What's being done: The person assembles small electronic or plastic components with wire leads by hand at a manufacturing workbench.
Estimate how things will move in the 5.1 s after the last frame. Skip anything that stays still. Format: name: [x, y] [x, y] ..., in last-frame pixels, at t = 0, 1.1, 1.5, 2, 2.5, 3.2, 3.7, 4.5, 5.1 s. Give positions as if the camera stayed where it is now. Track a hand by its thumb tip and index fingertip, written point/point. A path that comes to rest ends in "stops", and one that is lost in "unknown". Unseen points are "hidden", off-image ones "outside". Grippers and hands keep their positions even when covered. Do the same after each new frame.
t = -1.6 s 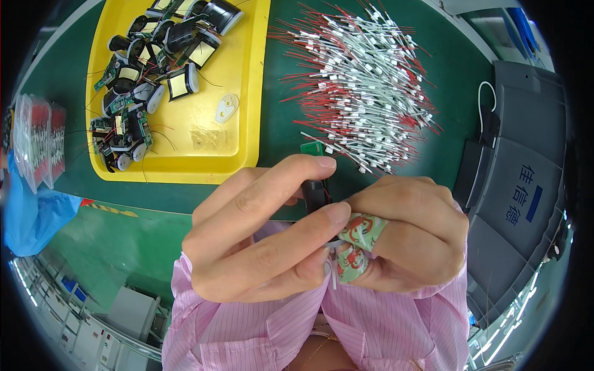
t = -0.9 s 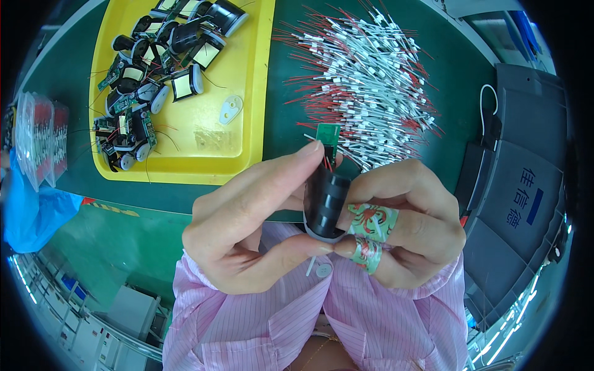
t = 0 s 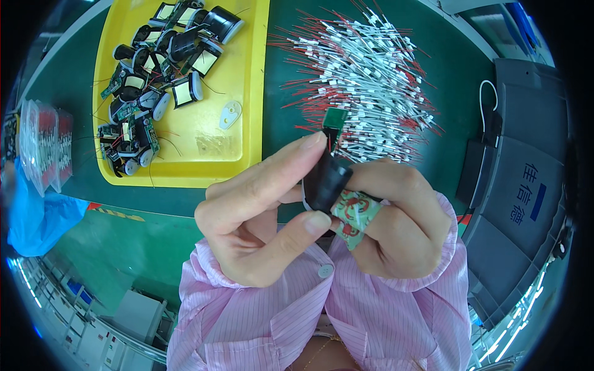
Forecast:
black battery assembly with circuit board and gray cap: [327, 178] outside outside hidden hidden hidden hidden hidden hidden
black battery assembly with circuit board and gray cap: [187, 91] [187, 91] [187, 91] [205, 90] [228, 190] [321, 227] [317, 193] [334, 209] [338, 221]
white tube component with red wire leads: [321, 168] [321, 168] [321, 168] [315, 164] [383, 182] [425, 216] [452, 173] [449, 223] [446, 248]
left hand: [324, 218]/[305, 136] [233, 124]/[220, 106] [217, 120]/[212, 86] [215, 109]/[185, 60] [246, 195]/[259, 167] [351, 228]/[355, 220] [337, 210]/[326, 142] [345, 224]/[335, 182] [349, 233]/[341, 192]
right hand: [339, 228]/[354, 203] outside outside [337, 187]/[334, 174] [379, 175]/[377, 155] [370, 237]/[380, 220] [402, 188]/[407, 168] [387, 216]/[395, 209] [382, 239]/[399, 234]

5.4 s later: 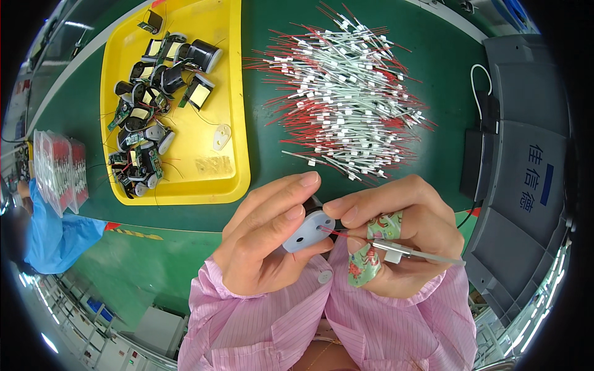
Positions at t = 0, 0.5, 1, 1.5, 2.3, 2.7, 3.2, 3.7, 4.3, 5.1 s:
black battery assembly with circuit board and gray cap: [309, 227] [308, 230] [309, 228] [309, 225] [315, 224] [309, 221] [306, 212] [303, 197] [308, 189] [310, 206]
white tube component with red wire leads: [393, 249] [384, 255] [380, 243] [370, 252] [357, 246] [339, 227] [338, 213] [336, 197] [342, 201] [320, 260]
right hand: [343, 246]/[369, 238] [335, 253]/[380, 248] [336, 240]/[365, 233] [331, 232]/[371, 236] [321, 229]/[358, 225] [348, 239]/[346, 223] [360, 225]/[364, 210] [350, 217]/[353, 202] [346, 212]/[361, 205] [337, 231]/[343, 219]

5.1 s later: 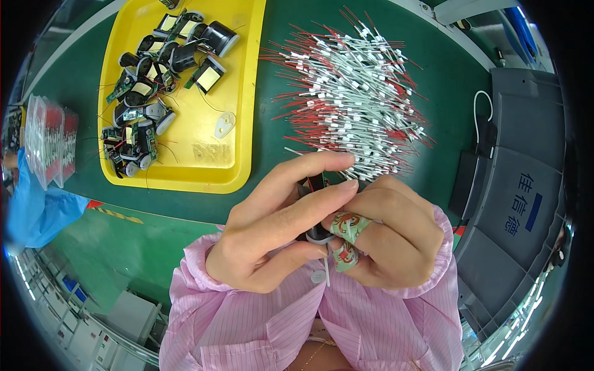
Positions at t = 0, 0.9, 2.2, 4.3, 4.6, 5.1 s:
black battery assembly with circuit board and gray cap: [316, 206] [313, 196] [308, 208] [287, 200] [283, 205] [283, 204]
white tube component with red wire leads: [326, 262] [322, 242] [310, 258] [289, 262] stops
left hand: [324, 235]/[350, 182] [308, 232]/[328, 168] [308, 227]/[337, 193] [289, 235]/[308, 190] [281, 237]/[306, 193] [284, 244]/[304, 188]
right hand: [337, 234]/[347, 222] [342, 225]/[337, 209] [343, 234]/[336, 227] [304, 233]/[311, 220] stops

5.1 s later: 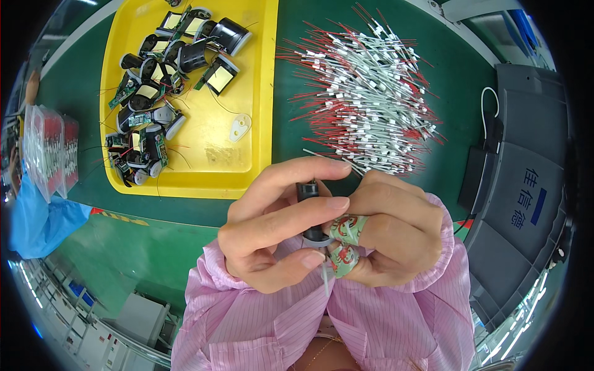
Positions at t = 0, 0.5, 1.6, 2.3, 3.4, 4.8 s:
black battery assembly with circuit board and gray cap: [314, 211] [315, 221] [326, 212] [313, 221] [320, 234] [319, 219]
white tube component with red wire leads: [324, 265] [311, 275] [332, 267] [333, 265] [333, 276] [329, 271]
left hand: [317, 252]/[338, 196] [325, 269]/[342, 205] [317, 240]/[353, 200] [299, 240]/[335, 206] [344, 269]/[358, 226] [332, 241]/[352, 210]
right hand: [334, 241]/[343, 229] [338, 251]/[335, 236] [320, 245]/[349, 230] [342, 241]/[343, 230] [339, 262]/[339, 242] [335, 251]/[344, 234]

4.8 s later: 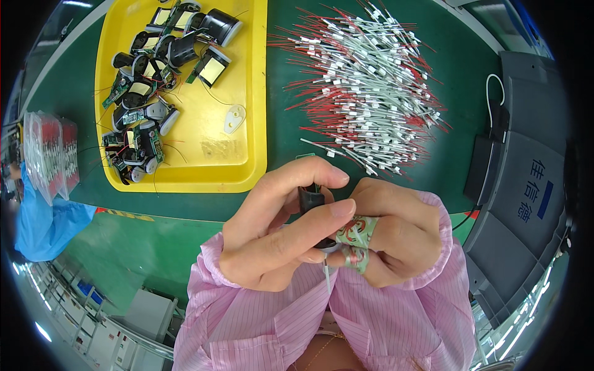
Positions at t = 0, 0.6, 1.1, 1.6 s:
white tube component with red wire leads: [327, 269] [333, 266] [337, 258] [338, 251]
left hand: [331, 237]/[350, 206] [321, 260]/[340, 198] [330, 246]/[342, 195] [331, 240]/[344, 198]
right hand: [334, 248]/[342, 230] [335, 250]/[343, 230] [341, 244]/[354, 223] [346, 240]/[357, 218]

